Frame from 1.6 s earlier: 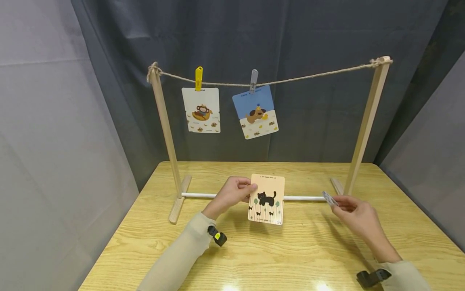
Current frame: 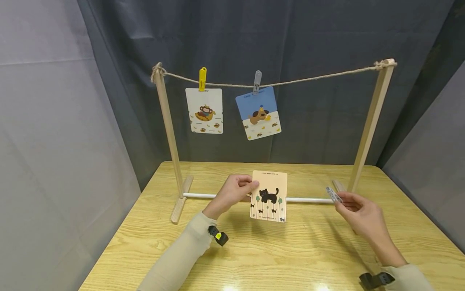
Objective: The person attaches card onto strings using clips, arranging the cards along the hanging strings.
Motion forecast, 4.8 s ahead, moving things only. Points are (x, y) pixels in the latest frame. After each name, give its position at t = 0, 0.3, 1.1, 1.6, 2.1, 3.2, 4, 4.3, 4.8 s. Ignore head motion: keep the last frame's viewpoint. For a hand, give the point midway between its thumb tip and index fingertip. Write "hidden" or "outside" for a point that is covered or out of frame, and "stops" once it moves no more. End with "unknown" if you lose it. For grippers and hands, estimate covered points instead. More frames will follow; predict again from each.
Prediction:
peach card with black cat: (269, 196) (270, 196) (271, 192) (274, 186) (279, 179) (290, 158) (304, 140) (307, 131) (313, 125)
grey clothespin: (334, 196) (334, 194) (337, 191) (339, 189) (339, 186) (347, 160) (358, 130) (363, 114) (361, 90)
left hand: (265, 185) (265, 184) (266, 181) (270, 174) (273, 168) (284, 147) (297, 130) (300, 121) (304, 113)
right hand: (339, 197) (339, 196) (341, 193) (343, 191) (343, 186) (354, 162) (368, 134) (373, 119) (374, 91)

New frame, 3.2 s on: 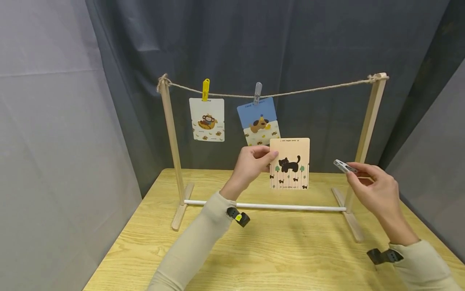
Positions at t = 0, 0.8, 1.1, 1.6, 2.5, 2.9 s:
peach card with black cat: (289, 164) (302, 147) (305, 139) (311, 133) (314, 128) (313, 127)
grey clothespin: (344, 167) (354, 138) (358, 123) (355, 101) (330, 66) (322, 70)
left hand: (284, 154) (296, 137) (298, 129) (303, 122) (308, 116) (306, 112)
right hand: (351, 169) (363, 142) (367, 128) (368, 102) (338, 64) (332, 64)

